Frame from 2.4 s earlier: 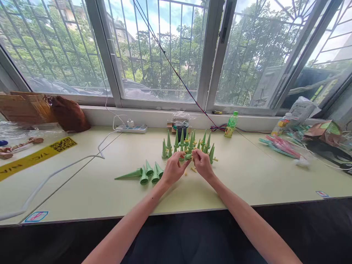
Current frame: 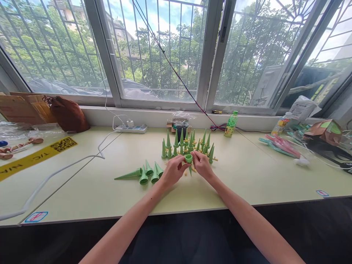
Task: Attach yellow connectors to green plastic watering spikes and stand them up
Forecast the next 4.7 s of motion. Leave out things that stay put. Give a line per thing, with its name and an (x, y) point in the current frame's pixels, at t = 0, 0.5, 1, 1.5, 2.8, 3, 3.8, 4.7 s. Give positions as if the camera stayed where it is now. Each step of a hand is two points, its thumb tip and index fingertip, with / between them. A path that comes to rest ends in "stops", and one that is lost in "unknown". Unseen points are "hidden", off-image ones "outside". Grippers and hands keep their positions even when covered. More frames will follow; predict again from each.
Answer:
left hand: (192, 164)/(188, 167) (187, 164)/(192, 159) (185, 159)/(186, 154) (189, 156)/(189, 167) (188, 163)/(191, 159) (187, 162)/(191, 157) (186, 158)/(189, 154) (189, 159)/(186, 163)
right hand: (191, 152)/(197, 161) (190, 153)/(197, 162) (191, 153)/(193, 161) (190, 154)/(194, 162) (189, 153)/(193, 160) (190, 153)/(193, 160) (188, 153)/(190, 158) (188, 155)/(192, 161)

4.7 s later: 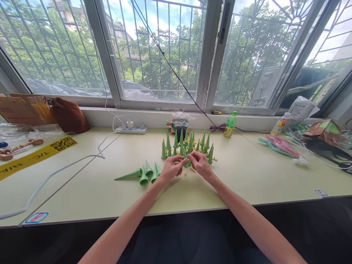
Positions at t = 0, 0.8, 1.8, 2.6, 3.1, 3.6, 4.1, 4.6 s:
right hand: (188, 155)/(192, 161) (188, 155)/(192, 161) (188, 158)/(190, 163) (188, 157)/(191, 163) (187, 157)/(190, 162) (184, 161)/(189, 163) (184, 163)/(190, 166) (184, 164)/(190, 167)

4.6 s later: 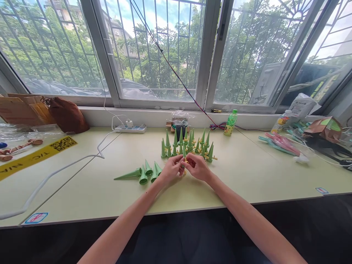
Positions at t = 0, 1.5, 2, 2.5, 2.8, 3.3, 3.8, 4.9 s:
small yellow connector nut: (185, 173) (185, 173) (185, 173) (185, 173) (185, 173) (185, 173) (182, 170) (185, 161)
left hand: (187, 158)/(185, 165) (186, 156)/(184, 164) (185, 154)/(184, 158) (187, 160)/(187, 158) (188, 161)/(187, 159) (184, 160)/(185, 160) (179, 153)/(181, 153) (177, 152)/(178, 157)
right hand: (183, 163)/(189, 165) (182, 161)/(188, 162) (191, 151)/(191, 157) (193, 153)/(194, 155) (194, 155)/(194, 155) (186, 161)/(187, 162) (182, 172)/(184, 172) (185, 162)/(184, 161)

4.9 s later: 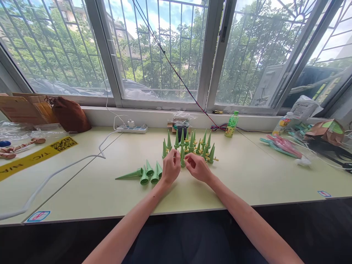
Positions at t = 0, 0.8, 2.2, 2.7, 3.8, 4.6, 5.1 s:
left hand: (179, 153)/(179, 157) (185, 156)/(183, 162) (185, 159)/(186, 159) (183, 155)/(183, 157) stops
right hand: (186, 162)/(185, 162) (187, 157)/(186, 158) (192, 153)/(191, 154) (193, 152)/(192, 154) (190, 155)/(190, 158) (187, 157)/(186, 157) (187, 156)/(186, 158)

